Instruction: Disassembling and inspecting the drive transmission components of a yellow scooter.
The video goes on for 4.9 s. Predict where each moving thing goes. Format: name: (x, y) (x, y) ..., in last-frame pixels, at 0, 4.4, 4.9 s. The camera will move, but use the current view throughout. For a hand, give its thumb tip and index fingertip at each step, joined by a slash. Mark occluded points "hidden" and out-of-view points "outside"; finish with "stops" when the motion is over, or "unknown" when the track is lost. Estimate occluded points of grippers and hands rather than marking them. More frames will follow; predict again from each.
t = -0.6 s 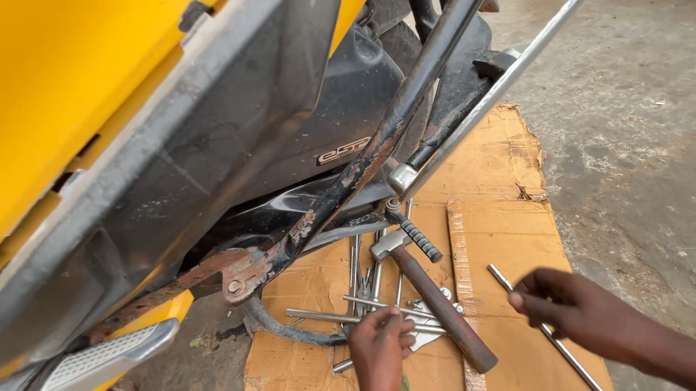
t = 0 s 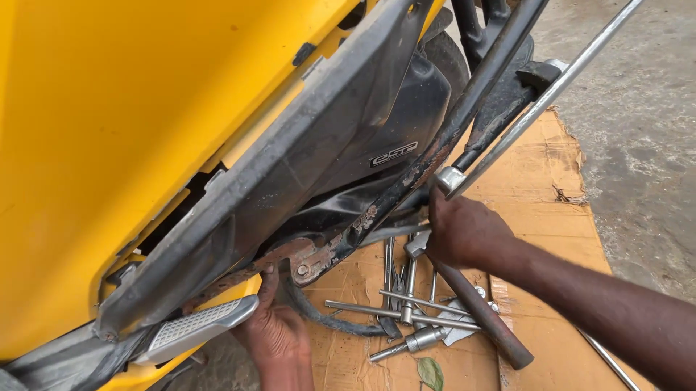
metal transmission cover: (337, 212) (635, 245) (635, 245)
right hand: (439, 245)/(439, 211) (376, 193)/(400, 199) (406, 175)/(428, 189)

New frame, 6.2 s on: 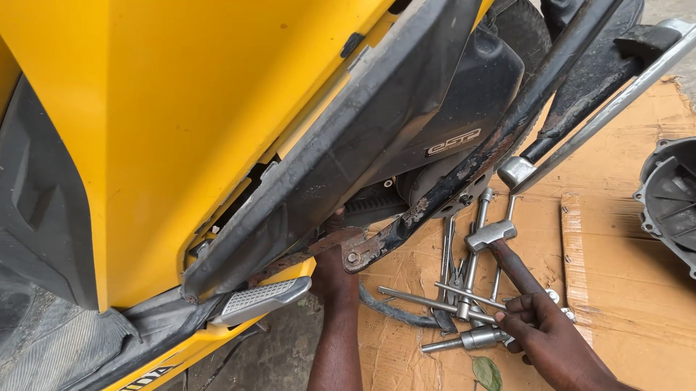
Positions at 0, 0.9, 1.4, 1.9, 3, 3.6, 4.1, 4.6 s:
wooden-handled hammer: (519, 276) (519, 276) (519, 276) (519, 276) (627, 347) (591, 361) stops
Y-shaped clutch holder tool: (489, 337) (489, 337) (489, 337) (489, 337) (489, 337) (493, 357) (525, 361) outside
thin T-handle socket wrench: (499, 269) (499, 269) (499, 269) (499, 269) (499, 269) (499, 269) (530, 285) (475, 283)
left hand: (337, 212)/(319, 223) (350, 214)/(327, 207) (346, 220)/(323, 212) (344, 227)/(321, 210) (400, 350)/(381, 328) outside/(448, 369) outside/(493, 379) outside
right hand: (496, 312)/(510, 314) (479, 320)/(491, 324) (484, 330)/(499, 332) (493, 336)/(505, 326) (565, 347)/(556, 313) (547, 336)/(516, 315) (625, 322)/(623, 323) (529, 315)/(555, 292)

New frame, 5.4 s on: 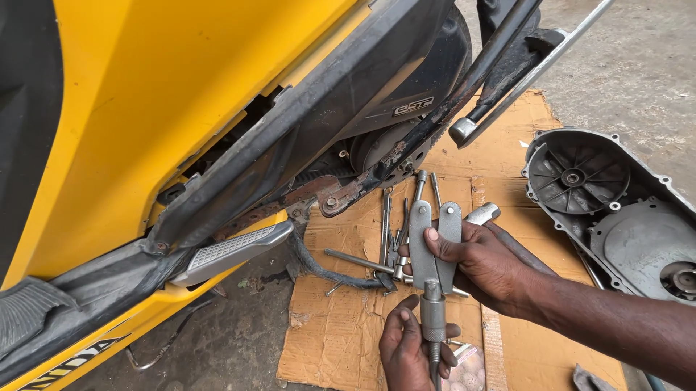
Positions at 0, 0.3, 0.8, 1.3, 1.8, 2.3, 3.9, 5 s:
Y-shaped clutch holder tool: (434, 288) (437, 288) (435, 303) (432, 311) (429, 309) (409, 253) (316, 322) (344, 324)
dark-handled pliers: (396, 243) (396, 243) (396, 243) (396, 243) (396, 243) hidden (412, 247) (425, 248)
left hand: (410, 310)/(417, 300) (411, 314)/(411, 304) (437, 344)/(431, 325) (448, 360)/(415, 311) (421, 321)/(416, 309) (411, 234)/(412, 236) (313, 306)/(321, 316) (341, 321)/(336, 312)
right hand: (428, 233)/(411, 242) (429, 232)/(416, 241) (428, 252)/(421, 263) (426, 258)/(420, 267) (436, 265)/(428, 267) (434, 208)/(417, 217) (399, 230)/(414, 229) (362, 277)/(381, 262)

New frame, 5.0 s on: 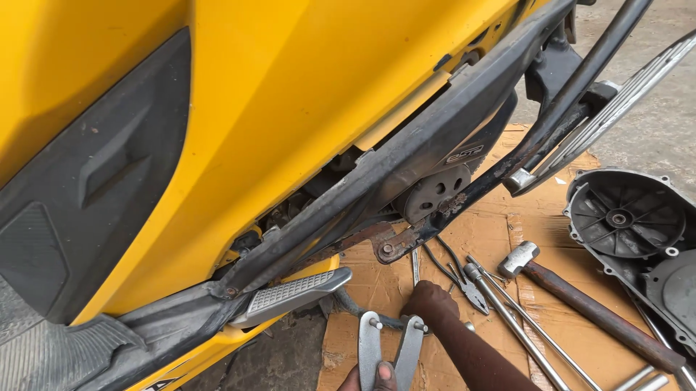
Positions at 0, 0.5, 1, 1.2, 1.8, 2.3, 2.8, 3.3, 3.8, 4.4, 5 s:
Y-shaped clutch holder tool: (385, 364) (394, 348) (408, 326) (415, 315) (429, 230) (440, 229) (441, 228) (442, 223) (435, 216) stops
long ring spanner: (415, 267) (408, 261) (535, 287) stops
right hand: (402, 313)/(420, 297) (408, 285)/(419, 284) (519, 291)/(512, 288) (464, 258)/(449, 268) (485, 206)/(463, 203) (477, 203)/(463, 205) (478, 200)/(466, 200) (476, 196)/(469, 196) (467, 206)/(465, 214) (433, 198)/(464, 196) (431, 203)/(459, 196)

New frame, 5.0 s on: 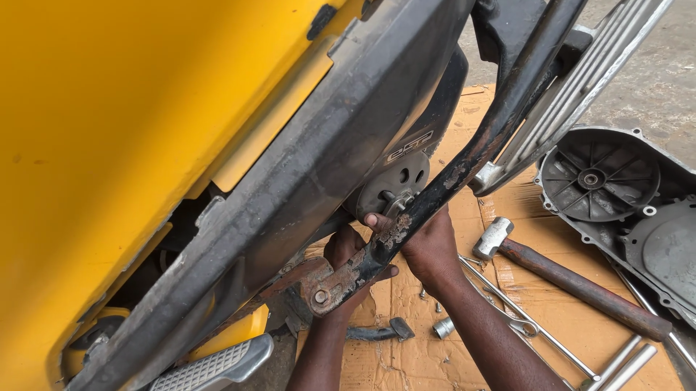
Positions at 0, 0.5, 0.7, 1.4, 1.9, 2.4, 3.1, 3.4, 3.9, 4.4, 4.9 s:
Y-shaped clutch holder tool: (386, 220) (391, 216) (388, 217) (384, 212) (382, 213) (388, 226) (398, 224) (407, 216) (399, 229) (400, 225) (394, 222)
long ring spanner: (503, 313) (503, 313) (503, 313) (503, 313) (503, 313) (503, 313) (503, 313) (503, 313) (503, 313) (479, 304) (512, 278)
left hand: (397, 266)/(371, 237) (388, 255)/(360, 237) (405, 257)/(371, 226) (376, 262)/(371, 252) (385, 256)/(372, 243) (381, 240)/(376, 250) (396, 234)/(377, 245) (400, 237)/(378, 238) (398, 241)/(376, 233) (400, 242)/(373, 237) (395, 241)/(376, 242)
right hand: (370, 220)/(408, 199) (372, 216)/(395, 213) (371, 218)/(407, 203) (365, 218)/(407, 200) (365, 221)/(411, 199) (382, 203)/(413, 182) (442, 239)/(458, 220) (397, 225)/(425, 215) (415, 234)/(436, 221) (498, 311)/(506, 302) (535, 289)/(538, 304)

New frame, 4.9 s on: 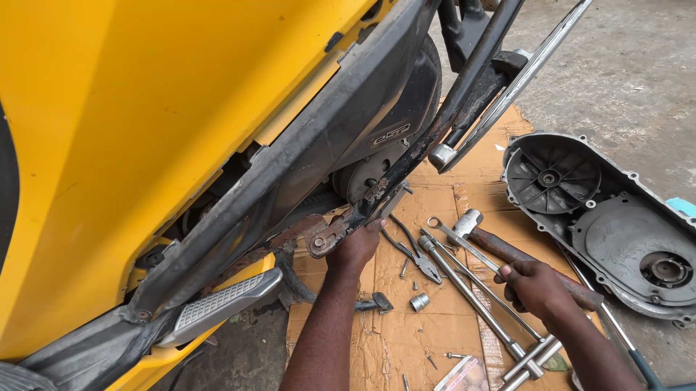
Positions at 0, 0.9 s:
long ring spanner: (482, 257) (514, 264)
right hand: (502, 270)/(505, 284) (505, 339)/(504, 331)

